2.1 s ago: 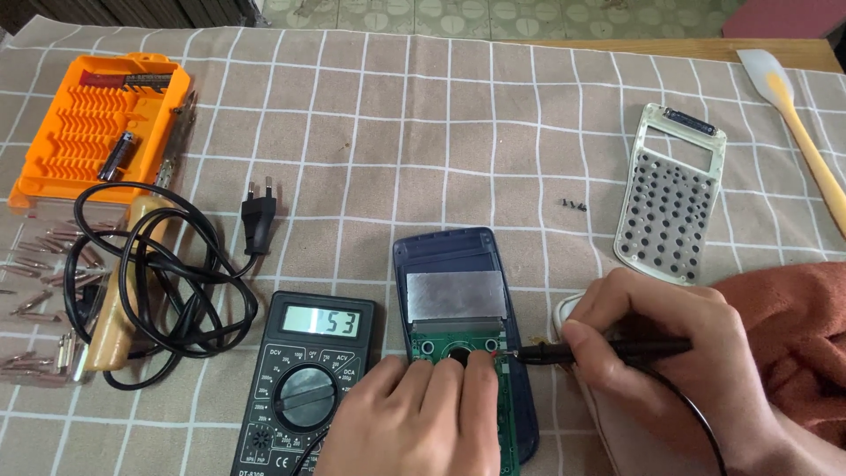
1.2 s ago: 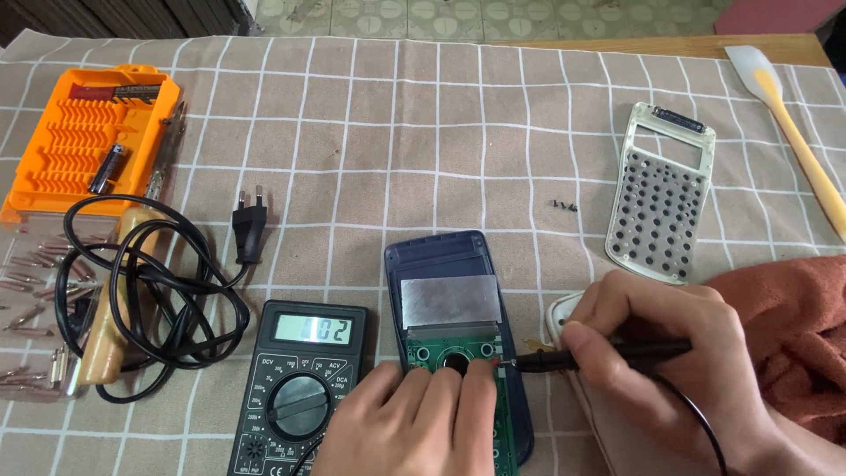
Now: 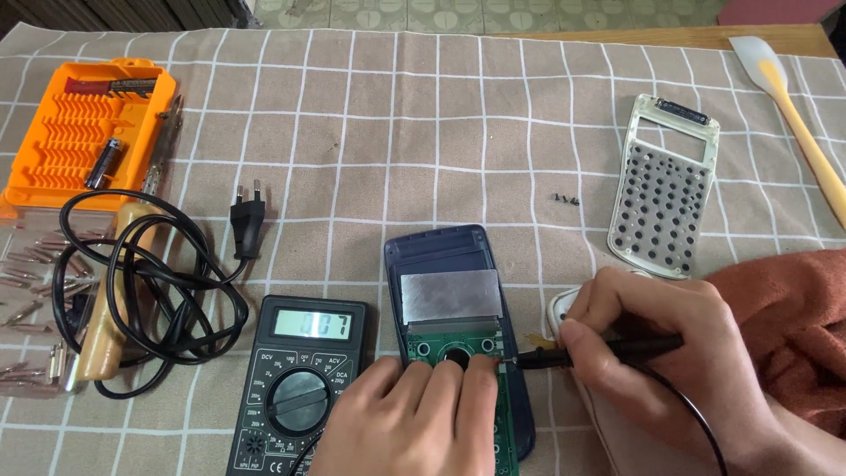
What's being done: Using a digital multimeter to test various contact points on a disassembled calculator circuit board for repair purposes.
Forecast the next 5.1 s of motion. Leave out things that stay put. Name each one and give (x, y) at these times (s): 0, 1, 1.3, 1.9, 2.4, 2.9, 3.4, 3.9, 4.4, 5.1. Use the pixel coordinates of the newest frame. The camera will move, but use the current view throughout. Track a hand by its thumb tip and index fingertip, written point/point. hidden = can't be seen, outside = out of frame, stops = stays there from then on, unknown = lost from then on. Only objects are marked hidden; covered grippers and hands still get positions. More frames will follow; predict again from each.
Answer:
left hand: (484, 368)/(478, 369) (466, 379)/(469, 395) (466, 375)/(469, 384) (469, 376)/(471, 385) (464, 372)/(468, 389) (457, 365)/(458, 383) (468, 372)/(470, 373) (470, 373)/(450, 366) (473, 373)/(449, 394) (480, 381)/(457, 396)
right hand: (566, 329)/(601, 346) (560, 338)/(609, 379) (561, 341)/(600, 379) (565, 347)/(598, 356) (559, 339)/(601, 380) (561, 335)/(602, 374) (564, 335)/(598, 372) (561, 332)/(598, 372) (559, 329)/(596, 370) (555, 331)/(591, 374)

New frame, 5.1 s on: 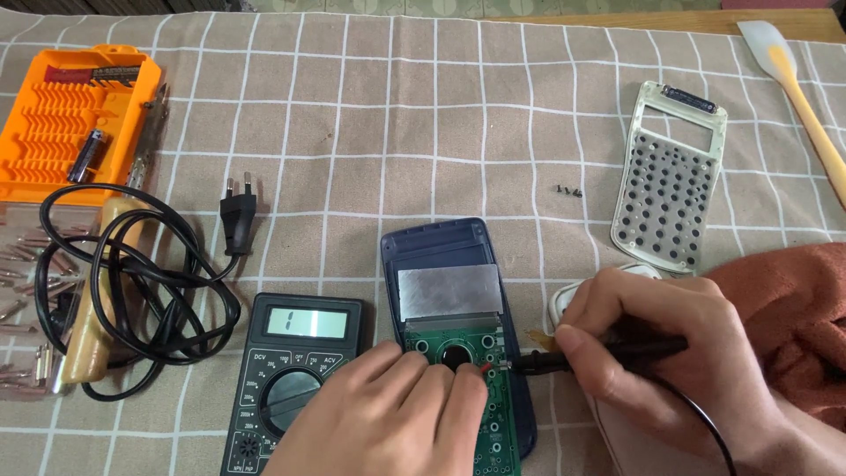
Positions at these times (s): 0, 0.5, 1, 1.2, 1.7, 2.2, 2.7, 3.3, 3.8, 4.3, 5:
red multimeter probe: (484, 369) (485, 369) (478, 357) (478, 358) (482, 361) (481, 362) (482, 360) (475, 347) stops
left hand: (481, 380)/(457, 395) (479, 380)/(459, 393) (472, 367)/(454, 384) (473, 368)/(455, 385) (479, 376)/(460, 378) (482, 380)/(461, 382) (478, 377)/(461, 380) (466, 361)/(452, 381) (475, 361)/(447, 404) stops
right hand: (559, 330)/(596, 373) (559, 332)/(598, 373) (566, 325)/(599, 336) (560, 325)/(591, 315) (561, 339)/(577, 315) (557, 333)/(587, 362) (560, 330)/(591, 357) (566, 327)/(593, 293) (561, 317)/(602, 362) (559, 318)/(598, 363) (556, 318)/(592, 363)

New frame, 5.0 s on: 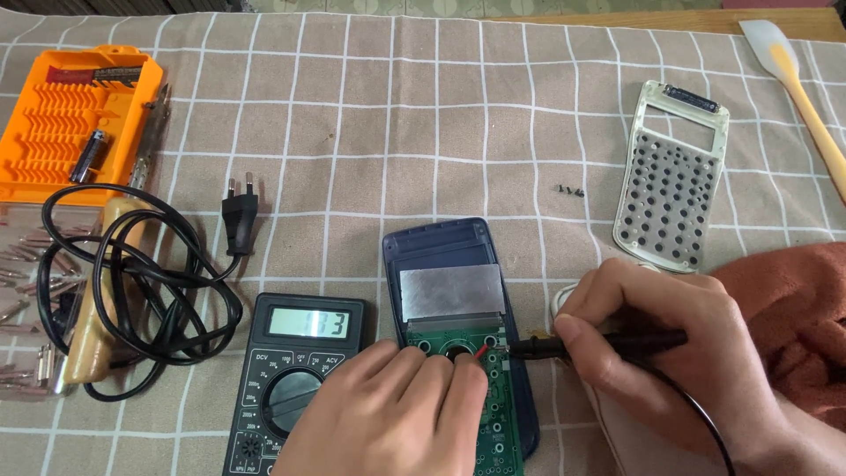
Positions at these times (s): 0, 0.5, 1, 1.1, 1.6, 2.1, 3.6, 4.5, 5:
black multimeter probe: (613, 344) (613, 344) (615, 346) (618, 348) (626, 357) (615, 364) stops
red multimeter probe: (480, 352) (479, 352) (480, 352) (481, 350) (488, 376) stops
left hand: (479, 366)/(451, 403) (479, 365)/(451, 403) (475, 364)/(451, 402) (469, 370)/(449, 399) (491, 412)/(458, 411) (483, 403)/(453, 413) (459, 392)/(450, 422) (467, 391)/(450, 422) (478, 396)/(454, 419)
right hand: (559, 317)/(595, 363) (558, 322)/(589, 364) (562, 322)/(596, 366) (564, 324)/(599, 367) (568, 336)/(611, 377) (557, 347)/(596, 382) stops

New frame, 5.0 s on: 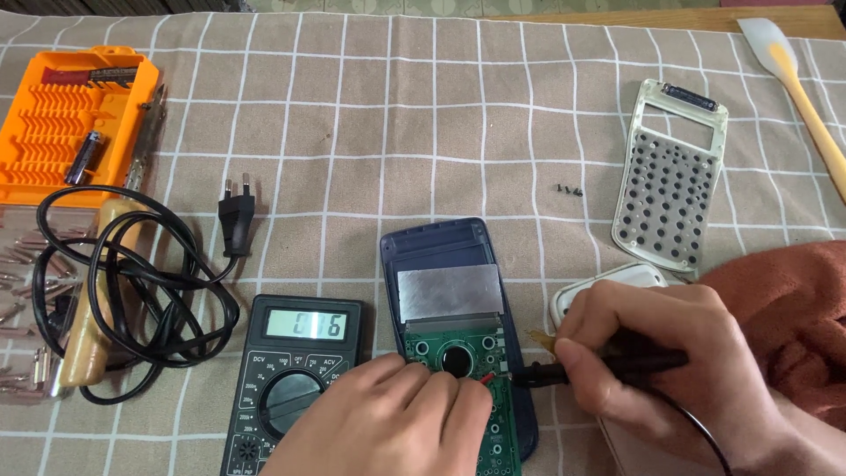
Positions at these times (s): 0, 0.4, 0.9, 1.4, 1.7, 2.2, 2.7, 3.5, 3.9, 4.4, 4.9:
left hand: (475, 398)/(451, 421) (477, 397)/(452, 418) (478, 398)/(452, 419) (479, 392)/(451, 420) (478, 393)/(452, 420) (477, 392)/(452, 416) (475, 395)/(453, 414) (477, 395)/(447, 426) (479, 394)/(445, 427) (475, 407)/(443, 427) (458, 437)/(432, 435)
right hand: (558, 344)/(599, 383) (558, 348)/(600, 382) (557, 344)/(599, 382) (559, 345)/(598, 379) (556, 346)/(604, 384) (557, 346)/(599, 380) (564, 345)/(591, 346) (556, 343)/(594, 378) (553, 348)/(594, 382) (560, 346)/(599, 380) (557, 357)/(618, 393)

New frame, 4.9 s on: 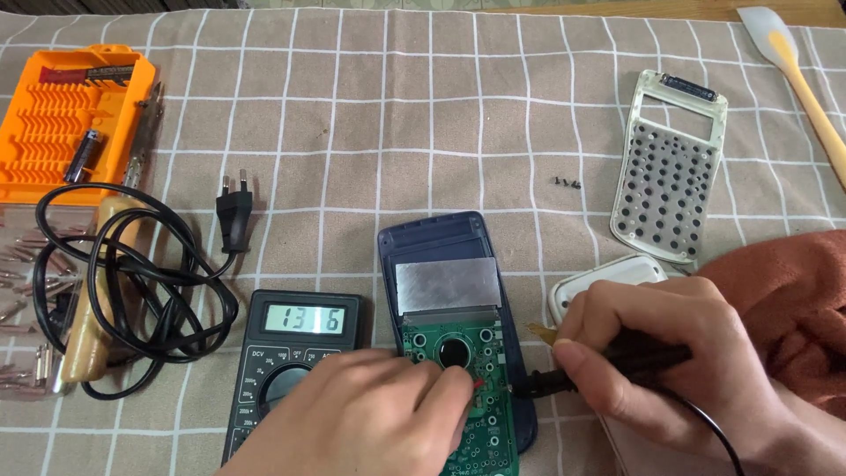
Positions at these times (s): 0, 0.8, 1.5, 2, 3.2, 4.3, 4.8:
red multimeter probe: (477, 385) (494, 384) (495, 383) (496, 384) (496, 385) (489, 404) (491, 398)
left hand: (458, 430)/(431, 428) (469, 415)/(458, 420) (482, 426)/(459, 424) (473, 425)/(460, 421) (481, 425)/(458, 424) (455, 427)/(425, 439) (467, 449)/(429, 445)
right hand: (554, 349)/(616, 384) (560, 337)/(610, 377) (556, 338)/(612, 376) (561, 344)/(612, 379) (556, 338)/(614, 376) (554, 362)/(599, 391) (554, 365)/(599, 390)

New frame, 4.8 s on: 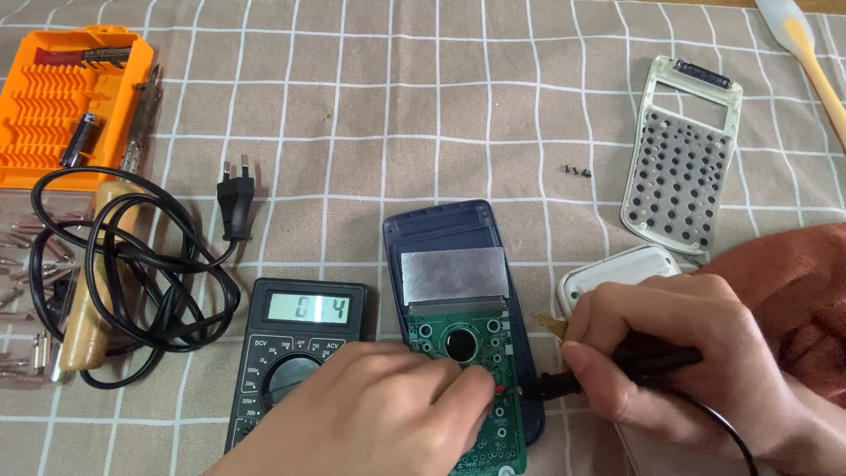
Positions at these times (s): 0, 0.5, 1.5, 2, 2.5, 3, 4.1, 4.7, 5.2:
black multimeter probe: (627, 370) (626, 366) (633, 372) (627, 369) (615, 362) (614, 359) stops
red multimeter probe: (498, 390) (498, 389) (481, 394) (481, 377) (482, 378) (484, 379) (478, 369) stops
left hand: (473, 441)/(435, 437) (467, 439)/(439, 434) (470, 401)/(427, 409) (466, 394)/(429, 405) (467, 396)/(433, 404) (464, 397)/(434, 411) (459, 389)/(430, 400) (447, 393)/(427, 406) (465, 424)/(435, 413)
right hand: (566, 357)/(611, 382) (564, 351)/(619, 381) (570, 354)/(616, 384) (567, 351)/(612, 382) (556, 348)/(603, 379) (554, 348)/(602, 381) (554, 344)/(587, 373) (550, 344)/(579, 372) (549, 354)/(571, 356)

